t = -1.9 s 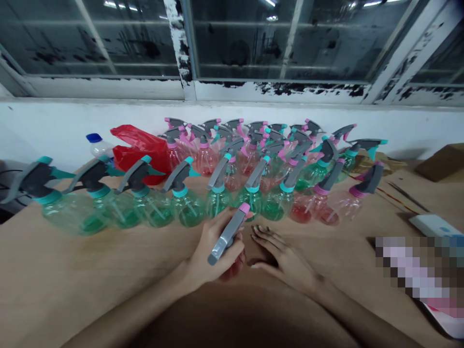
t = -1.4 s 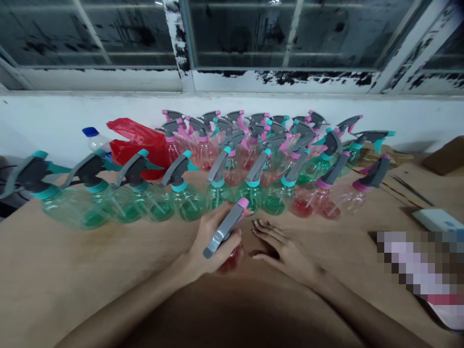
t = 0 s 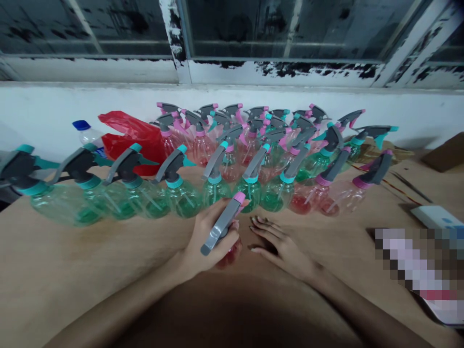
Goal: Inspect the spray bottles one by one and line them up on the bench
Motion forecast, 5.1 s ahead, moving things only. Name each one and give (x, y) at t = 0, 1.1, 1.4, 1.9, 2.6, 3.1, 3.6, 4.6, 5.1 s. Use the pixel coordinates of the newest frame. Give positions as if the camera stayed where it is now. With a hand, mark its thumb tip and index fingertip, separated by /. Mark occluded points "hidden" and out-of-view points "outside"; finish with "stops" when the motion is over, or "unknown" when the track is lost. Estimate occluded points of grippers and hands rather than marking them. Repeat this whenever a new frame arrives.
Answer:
left hand: (236, 225)/(248, 210) (236, 225)/(248, 212) (233, 228)/(245, 224) (235, 221)/(244, 218) (236, 222)/(249, 208) stops

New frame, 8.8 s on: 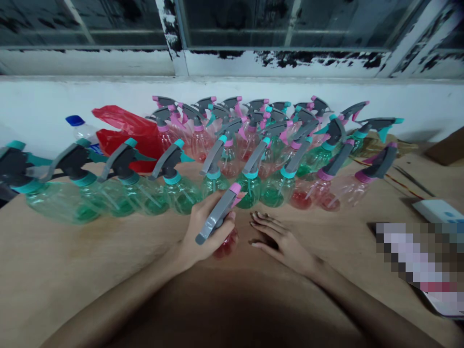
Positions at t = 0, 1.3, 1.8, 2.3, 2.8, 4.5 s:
pink spray bottle with grey trigger head: (223, 229) (221, 231) (222, 229) (222, 230) (223, 230) (377, 189)
left hand: (233, 214)/(245, 199) (230, 216)/(241, 210) (233, 212)/(237, 204) (232, 213)/(237, 204) (234, 212)/(241, 206) (333, 234)/(338, 228)
right hand: (258, 246)/(250, 224) (257, 245)/(251, 224) (257, 246)/(251, 224) (257, 246)/(250, 224) (256, 251)/(250, 223) (393, 208)/(420, 177)

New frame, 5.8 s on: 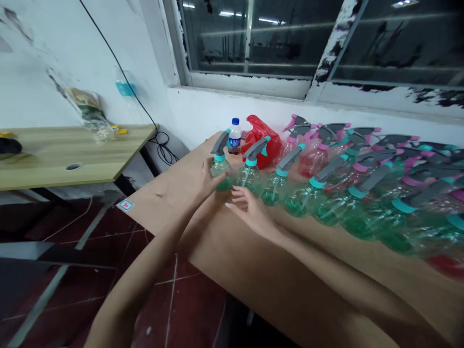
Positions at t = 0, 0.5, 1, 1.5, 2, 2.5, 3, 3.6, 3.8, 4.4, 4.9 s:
green spray bottle with grey trigger head: (220, 170) (255, 220) (397, 268) (420, 275) (414, 269) (421, 262) (422, 262) (417, 261) (419, 261) (421, 262) (410, 258)
right hand: (229, 205)/(232, 189) (252, 244)/(258, 202) (363, 293)/(364, 245) (369, 300)/(384, 239) (373, 302)/(385, 241) (372, 298)/(383, 240) (372, 297)/(375, 239) (365, 283)/(364, 242) (365, 284)/(363, 243) (365, 284)/(361, 243) (381, 286)/(370, 249)

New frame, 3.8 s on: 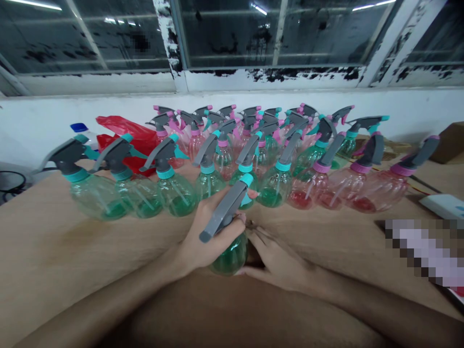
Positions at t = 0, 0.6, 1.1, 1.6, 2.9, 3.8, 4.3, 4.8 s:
green spray bottle with grey trigger head: (228, 240) (228, 240) (219, 241) (213, 242) (213, 240) (213, 240) (212, 239) (212, 245)
left hand: (242, 216)/(253, 201) (242, 216)/(255, 200) (228, 218)/(235, 219) (225, 220)/(231, 215) (227, 214)/(235, 202) (225, 214)/(228, 217) (226, 214)/(229, 217) (223, 220)/(231, 216)
right hand: (239, 274)/(237, 227) (240, 273)/(237, 228) (253, 266)/(243, 230) (267, 261)/(256, 230) stops

